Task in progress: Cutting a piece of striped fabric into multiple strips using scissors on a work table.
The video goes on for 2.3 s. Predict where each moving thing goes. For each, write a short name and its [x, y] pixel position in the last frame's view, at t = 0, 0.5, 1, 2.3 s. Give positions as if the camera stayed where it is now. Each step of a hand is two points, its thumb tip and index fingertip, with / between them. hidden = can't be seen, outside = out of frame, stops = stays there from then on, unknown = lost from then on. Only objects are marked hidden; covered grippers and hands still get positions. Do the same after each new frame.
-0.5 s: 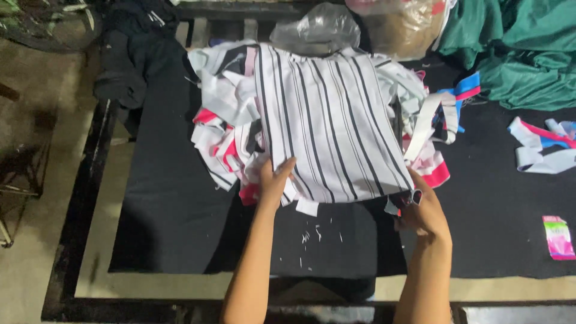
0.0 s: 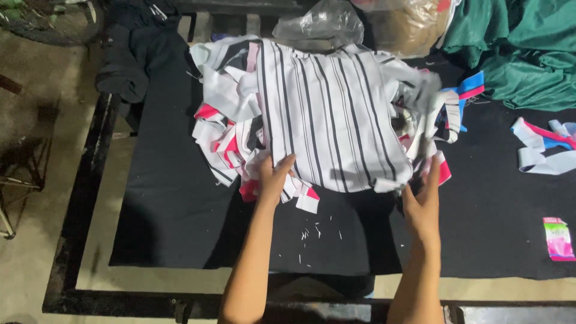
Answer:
large tailor scissors: [421, 162] [430, 152] [421, 161] [348, 176]
left hand: [296, 154]/[289, 158] [294, 153]/[287, 157] [294, 154]/[287, 156] [285, 145]/[288, 155]
right hand: [404, 184]/[438, 153] [409, 189]/[447, 156] [434, 177]/[427, 176] [355, 235]/[319, 193]

